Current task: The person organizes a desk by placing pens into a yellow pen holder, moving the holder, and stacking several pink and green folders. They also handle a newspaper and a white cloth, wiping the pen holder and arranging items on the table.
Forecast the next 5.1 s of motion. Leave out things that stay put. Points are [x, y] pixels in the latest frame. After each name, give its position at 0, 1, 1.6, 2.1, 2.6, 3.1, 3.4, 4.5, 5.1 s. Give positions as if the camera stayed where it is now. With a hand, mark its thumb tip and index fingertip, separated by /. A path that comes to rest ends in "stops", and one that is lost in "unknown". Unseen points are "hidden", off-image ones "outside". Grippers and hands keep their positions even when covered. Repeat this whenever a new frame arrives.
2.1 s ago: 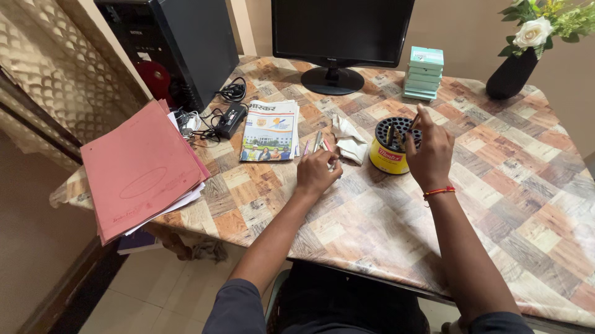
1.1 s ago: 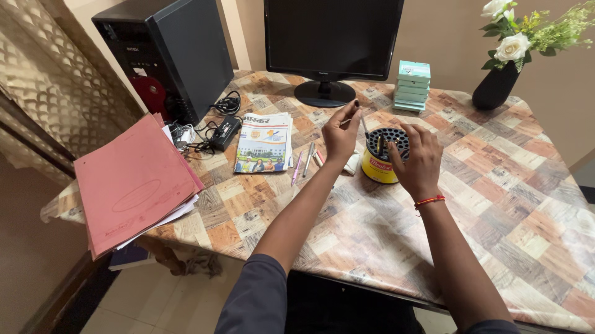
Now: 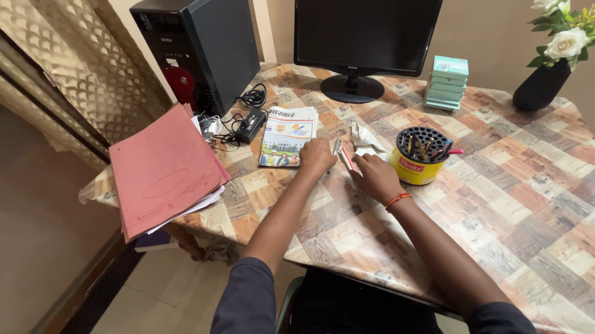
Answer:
salmon pink pen: [348, 157] [355, 162] [358, 145] [408, 105] [439, 116] [429, 124] [427, 123] hidden hidden
beige pen: [344, 161] [360, 156] [361, 163] [356, 157] [360, 159] [364, 161] [364, 161] [403, 135] [441, 115]
grey pen: [336, 148] [346, 149] [353, 141] [345, 132] [352, 137] [356, 138] [357, 138] [392, 118] [369, 118]
light purple pen: hidden [338, 155] [348, 151] [340, 147] [347, 151] [350, 152] [350, 152] [383, 130] [368, 134]
left hand: [331, 157]/[324, 151] [343, 156]/[346, 158] [359, 155]/[359, 158] [357, 146]/[353, 151] [364, 152]/[360, 156] [367, 154]/[363, 159] [368, 155]/[365, 158] [405, 138]/[404, 139] [378, 130]/[386, 137]
right hand: [351, 172]/[354, 161] [362, 173]/[363, 173] [362, 159]/[364, 165] [418, 121]/[422, 111] [442, 112]/[440, 109] [430, 122]/[434, 112] [427, 124]/[431, 114] [403, 132]/[405, 120] [449, 105]/[463, 94]

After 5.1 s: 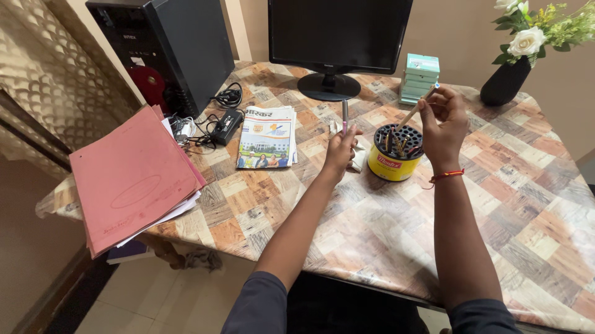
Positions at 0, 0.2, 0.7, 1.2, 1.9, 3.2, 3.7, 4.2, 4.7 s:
beige pen: [415, 110] [410, 119] [390, 143] hidden hidden hidden hidden hidden hidden
grey pen: [345, 115] [350, 122] [365, 124] [378, 129] [411, 117] hidden hidden hidden hidden
light purple pen: [345, 132] [347, 137] [352, 138] [359, 144] [353, 156] [364, 133] [370, 128] [404, 106] [405, 120]
left hand: [354, 127]/[362, 134] [352, 130]/[363, 139] [361, 134]/[374, 136] [371, 141]/[380, 138] [354, 137]/[373, 141] [360, 132]/[369, 130] [346, 128]/[354, 125] [351, 130]/[360, 131] [351, 132]/[361, 134]
right hand: [422, 100]/[434, 90] [417, 106]/[429, 92] [402, 117]/[412, 104] [383, 129]/[384, 126] [412, 111]/[424, 93] [388, 125]/[388, 121] [387, 131]/[387, 125] [430, 99]/[443, 92] [422, 103]/[426, 95]

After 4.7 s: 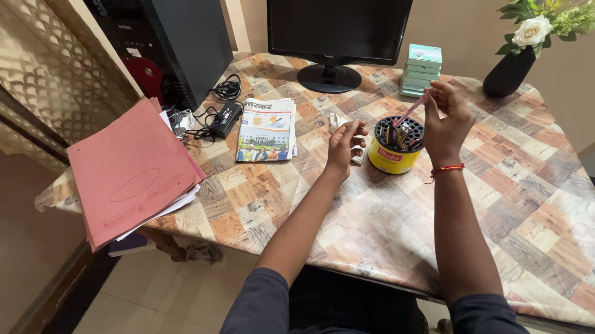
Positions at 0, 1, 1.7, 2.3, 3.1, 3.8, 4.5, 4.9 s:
folded newspaper: [266, 130] [266, 130] [266, 130] [266, 130] [264, 126] [278, 131] [285, 130] [284, 133]
light purple pen: [410, 110] [399, 118] [390, 133] hidden hidden hidden hidden hidden
left hand: [354, 123]/[364, 125] [356, 123]/[365, 127] [358, 123]/[366, 127] [350, 130]/[353, 131] [277, 138]/[264, 125] [288, 156]/[265, 137] [297, 154]/[276, 137] [356, 162]/[345, 135]
right hand: [428, 93]/[433, 85] [405, 107]/[405, 96] [403, 103]/[407, 97] [390, 100]/[391, 95] [312, 166]/[316, 151] [308, 173]/[311, 160] [335, 192]/[336, 176] [389, 188]/[397, 181]

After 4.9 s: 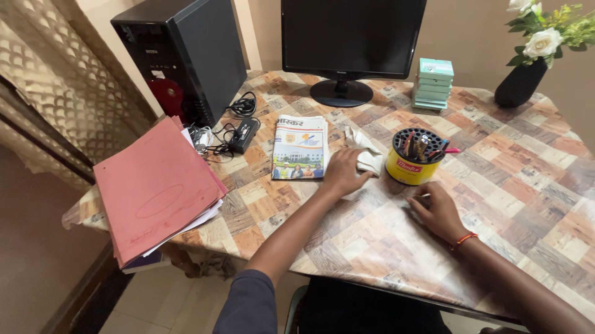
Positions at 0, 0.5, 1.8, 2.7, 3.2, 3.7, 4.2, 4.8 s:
yellow pen holder: [414, 158] [418, 154] [469, 122] [477, 104] [473, 109] [473, 108] [474, 101] [474, 92]
left hand: [374, 175]/[362, 148] [405, 174]/[391, 147] [450, 142]/[440, 125] [464, 134]/[446, 110] [460, 139]/[442, 112] [459, 140]/[445, 120] [464, 145]/[453, 121] [463, 135]/[457, 114]
right hand: [409, 200]/[417, 193] [420, 186]/[439, 161] [468, 148]/[489, 134] [475, 129]/[496, 116] [474, 135]/[492, 119] [472, 136]/[488, 132] [466, 137]/[484, 124] [464, 131]/[483, 114]

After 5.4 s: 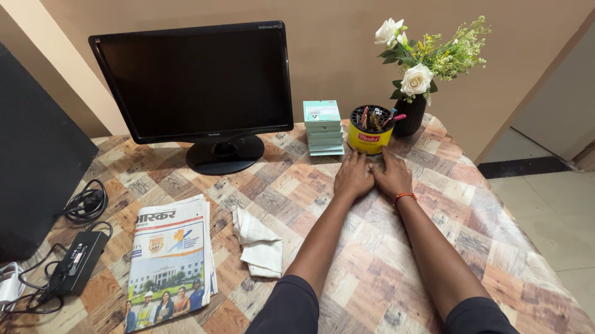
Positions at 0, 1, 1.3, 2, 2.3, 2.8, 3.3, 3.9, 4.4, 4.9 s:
white cloth: [258, 243] [258, 243] [258, 243] [258, 243] [258, 243] [258, 243] [257, 241] [241, 207] [195, 202] [132, 224]
left hand: [372, 173]/[362, 150] [369, 183]/[353, 158] [369, 199]/[352, 172] [359, 233]/[345, 209] [355, 255]/[341, 228] [327, 276]/[313, 248] [256, 289]/[245, 259] [121, 304]/[95, 284] outside outside
right hand: [371, 167]/[384, 146] [370, 173]/[382, 155] [372, 186]/[381, 170] [368, 219]/[372, 202] [366, 233]/[368, 216] [339, 250]/[342, 227] [261, 265]/[268, 234] [228, 239]/[234, 213] [198, 224]/[185, 214] [117, 268]/[107, 242]

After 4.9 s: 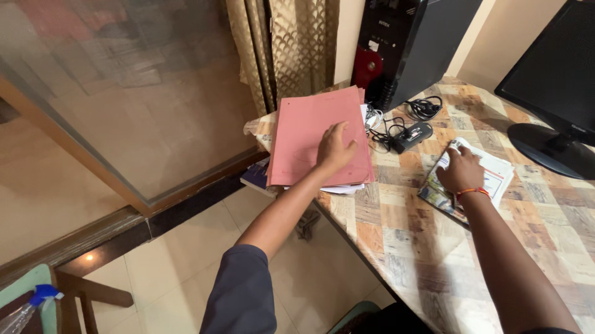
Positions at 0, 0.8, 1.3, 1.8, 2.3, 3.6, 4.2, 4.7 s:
white cloth: [456, 153] [473, 195] stops
pink folder with oval mark: [318, 138] [329, 143] [331, 145] [356, 131] [430, 141] outside outside outside
left hand: [353, 143]/[346, 123] [308, 153]/[280, 136] [303, 148]/[280, 130] [314, 131]/[310, 121] [385, 137]/[386, 138] outside outside outside
right hand: [439, 170]/[448, 151] [355, 159]/[371, 151] [361, 151]/[372, 146] [393, 145]/[400, 138] [478, 170]/[485, 164] outside outside outside

